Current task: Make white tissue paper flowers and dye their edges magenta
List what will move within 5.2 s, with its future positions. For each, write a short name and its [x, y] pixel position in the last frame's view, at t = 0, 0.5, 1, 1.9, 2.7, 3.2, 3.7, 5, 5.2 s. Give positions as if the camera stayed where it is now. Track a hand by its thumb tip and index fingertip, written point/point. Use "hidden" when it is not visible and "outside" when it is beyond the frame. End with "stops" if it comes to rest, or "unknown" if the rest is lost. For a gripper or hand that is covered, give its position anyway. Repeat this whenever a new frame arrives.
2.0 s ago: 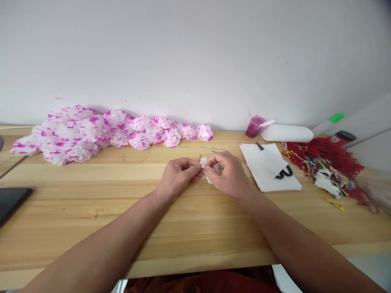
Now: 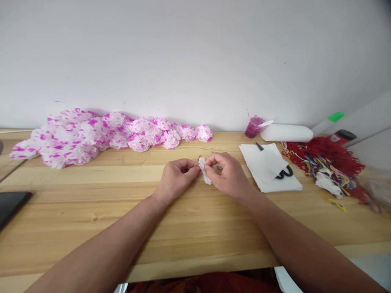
left hand: [203, 166]/[201, 172] [201, 166]/[199, 169] [201, 166]/[198, 169] [200, 164]/[195, 167] [199, 165]/[194, 168] [198, 165]/[194, 168] [204, 166]/[197, 166] [197, 163]/[191, 166] [199, 166]/[194, 169]

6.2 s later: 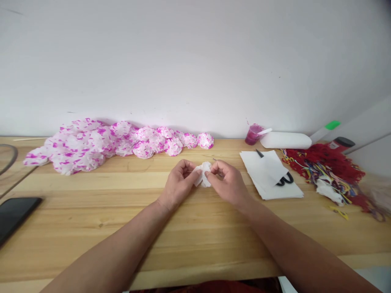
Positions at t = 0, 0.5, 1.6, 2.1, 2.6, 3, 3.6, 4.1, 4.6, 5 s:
left hand: [203, 169]/[196, 171] [202, 171]/[198, 174] [199, 167]/[192, 172] [198, 161]/[197, 166] [203, 169]/[201, 173] [205, 174]/[206, 176] [205, 170]/[204, 180] [206, 173]/[203, 180] [206, 171]/[206, 177] [207, 172]/[208, 177]
right hand: [208, 173]/[213, 177] [207, 171]/[213, 176] [212, 168]/[211, 168] [210, 170]/[208, 166] [211, 168]/[211, 166] [213, 173]/[202, 160] [214, 167]/[210, 167] [214, 168]/[208, 161] [207, 173]/[206, 175] [208, 175]/[206, 176]

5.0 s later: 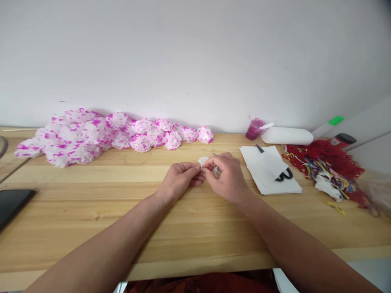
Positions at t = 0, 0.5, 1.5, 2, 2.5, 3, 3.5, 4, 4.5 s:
white tissue paper flower with wire tie: [204, 164] [203, 165] [203, 168] [204, 170] stops

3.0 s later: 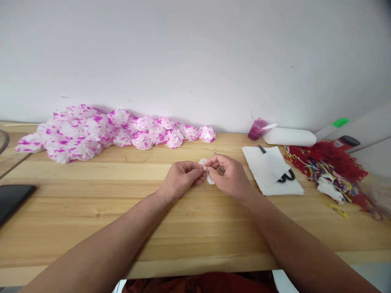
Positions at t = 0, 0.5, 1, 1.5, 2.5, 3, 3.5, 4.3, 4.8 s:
left hand: [206, 169]/[206, 174] [207, 170]/[207, 173] [207, 169]/[206, 173] [209, 169]/[207, 174] [205, 169]/[203, 171] [206, 168]/[203, 171] [206, 166]/[202, 170] [206, 168]/[203, 171] [210, 164]/[202, 166]

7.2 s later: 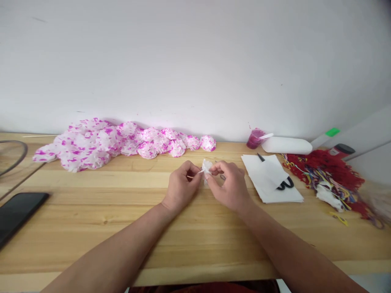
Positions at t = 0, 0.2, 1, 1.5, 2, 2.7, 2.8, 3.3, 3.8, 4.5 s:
left hand: [204, 173]/[198, 176] [204, 174]/[199, 177] [204, 174]/[200, 177] [201, 169]/[196, 173] [204, 171]/[199, 172] [196, 161]/[192, 162] [194, 159]/[190, 159] [189, 157]/[190, 157] [196, 160]/[196, 166] [193, 161]/[195, 160]
right hand: [209, 176]/[212, 174] [211, 172]/[213, 178] [210, 173]/[213, 176] [210, 175]/[212, 179] [210, 170]/[213, 176] [213, 165]/[215, 169] [214, 164]/[215, 168] [218, 171]/[214, 171] stops

